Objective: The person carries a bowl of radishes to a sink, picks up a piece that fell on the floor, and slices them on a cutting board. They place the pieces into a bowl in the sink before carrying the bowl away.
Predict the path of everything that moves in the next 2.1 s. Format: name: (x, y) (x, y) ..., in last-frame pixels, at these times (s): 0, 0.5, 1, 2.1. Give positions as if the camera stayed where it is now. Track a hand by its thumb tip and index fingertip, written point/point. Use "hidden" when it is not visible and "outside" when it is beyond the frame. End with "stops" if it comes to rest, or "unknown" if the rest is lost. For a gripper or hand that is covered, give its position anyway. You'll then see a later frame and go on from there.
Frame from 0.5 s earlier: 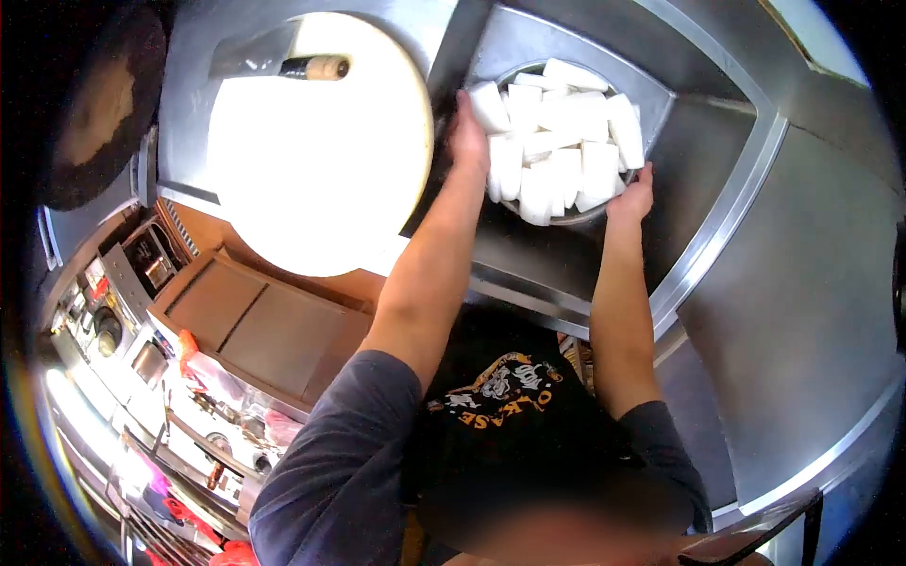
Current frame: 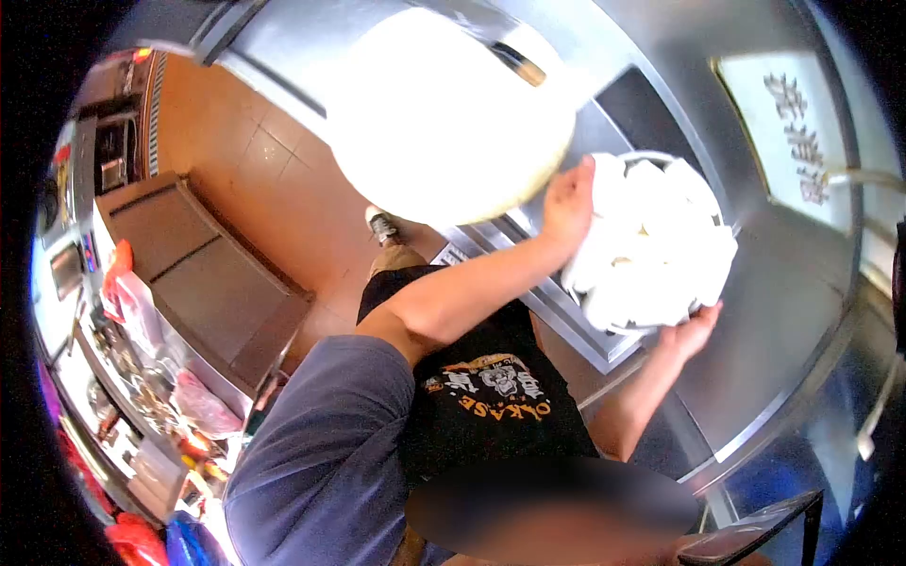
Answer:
metal bowl of white radish pieces: (648, 242) (324, 196) (133, 175) hidden
left hand: (587, 160)/(597, 181) (206, 162)/(248, 152) (107, 220)/(118, 200) unknown
right hand: (717, 302)/(705, 281) (495, 211)/(486, 181) (151, 100)/(160, 102) unknown

